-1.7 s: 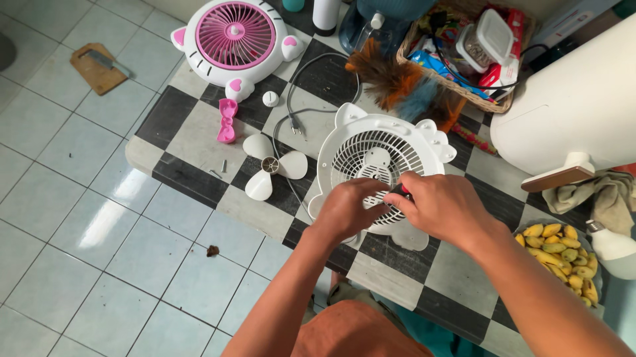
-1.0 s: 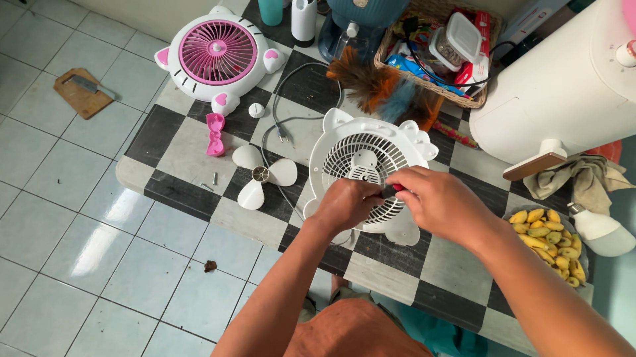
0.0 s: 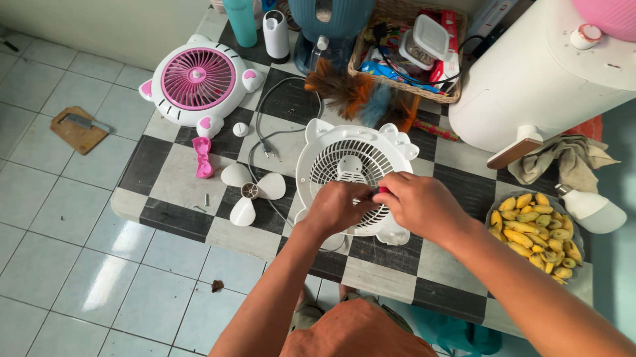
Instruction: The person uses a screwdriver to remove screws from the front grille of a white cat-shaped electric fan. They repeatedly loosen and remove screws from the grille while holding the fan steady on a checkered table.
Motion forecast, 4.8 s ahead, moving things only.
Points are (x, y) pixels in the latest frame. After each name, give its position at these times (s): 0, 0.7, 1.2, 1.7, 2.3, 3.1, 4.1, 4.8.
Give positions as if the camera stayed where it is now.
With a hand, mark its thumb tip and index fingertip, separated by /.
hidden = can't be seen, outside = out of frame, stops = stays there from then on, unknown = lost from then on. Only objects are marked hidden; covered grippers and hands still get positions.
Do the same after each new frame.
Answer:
left hand: (377, 207)/(376, 194) (377, 208)/(376, 195) (380, 207)/(378, 191) (380, 207)/(377, 190) (378, 206)/(377, 191) (375, 207)/(372, 192) (331, 231)/(343, 214) (334, 224)/(344, 212)
right hand: (376, 198)/(382, 188) (383, 199)/(380, 189) (379, 201)/(385, 189) (378, 201)/(392, 191) (381, 205)/(382, 184) (373, 204)/(381, 189) (363, 214)/(384, 216) (363, 211)/(375, 197)

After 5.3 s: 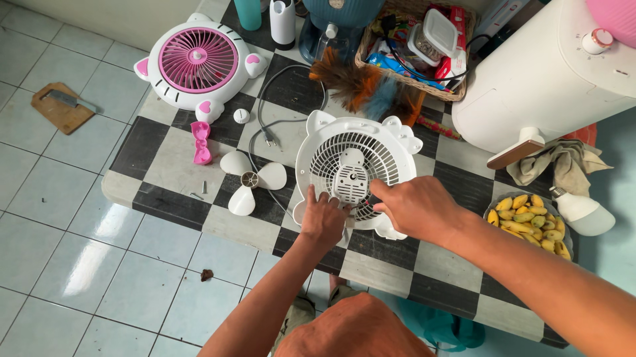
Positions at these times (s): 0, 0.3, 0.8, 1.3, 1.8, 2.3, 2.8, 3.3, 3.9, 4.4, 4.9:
red and black screwdriver: hidden (368, 200) (370, 200) (367, 196) (405, 159) (401, 157) (414, 164) (425, 174) (428, 163) stops
left hand: (338, 217)/(348, 206) (338, 217)/(348, 206) (338, 217)/(348, 207) (336, 220)/(347, 207) (336, 233)/(340, 213) (289, 217)/(291, 203) (269, 136)/(274, 130) (287, 111)/(286, 101) (281, 103)/(281, 103) (318, 149)/(318, 147) (332, 163)/(339, 161)
right hand: (376, 209)/(386, 196) (370, 208)/(390, 199) (375, 203)/(387, 196) (365, 195)/(391, 194) (420, 156)/(422, 146) (430, 158)/(429, 147) (449, 164)/(436, 162) (463, 173)/(449, 169) (463, 161)/(452, 157) stops

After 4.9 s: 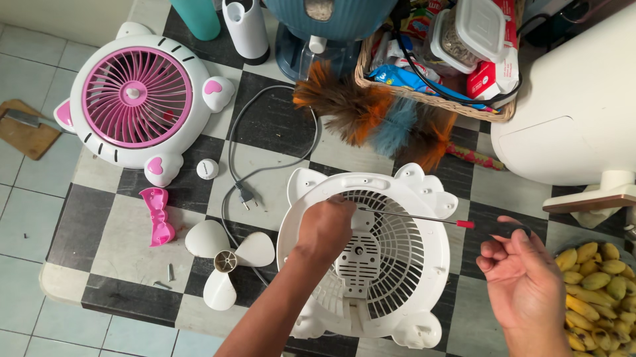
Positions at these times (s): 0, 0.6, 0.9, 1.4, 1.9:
red and black screwdriver: (468, 225) (470, 225) (470, 225) (436, 225) (408, 226)
left hand: (341, 217)/(349, 212) (345, 212)/(351, 199) (341, 210)/(348, 199) (345, 237)/(339, 219) (355, 248)/(341, 223)
right hand: (524, 234)/(505, 222) (524, 235)/(508, 223) (525, 236)/(510, 223) (465, 234)/(469, 215) (427, 232)/(436, 211)

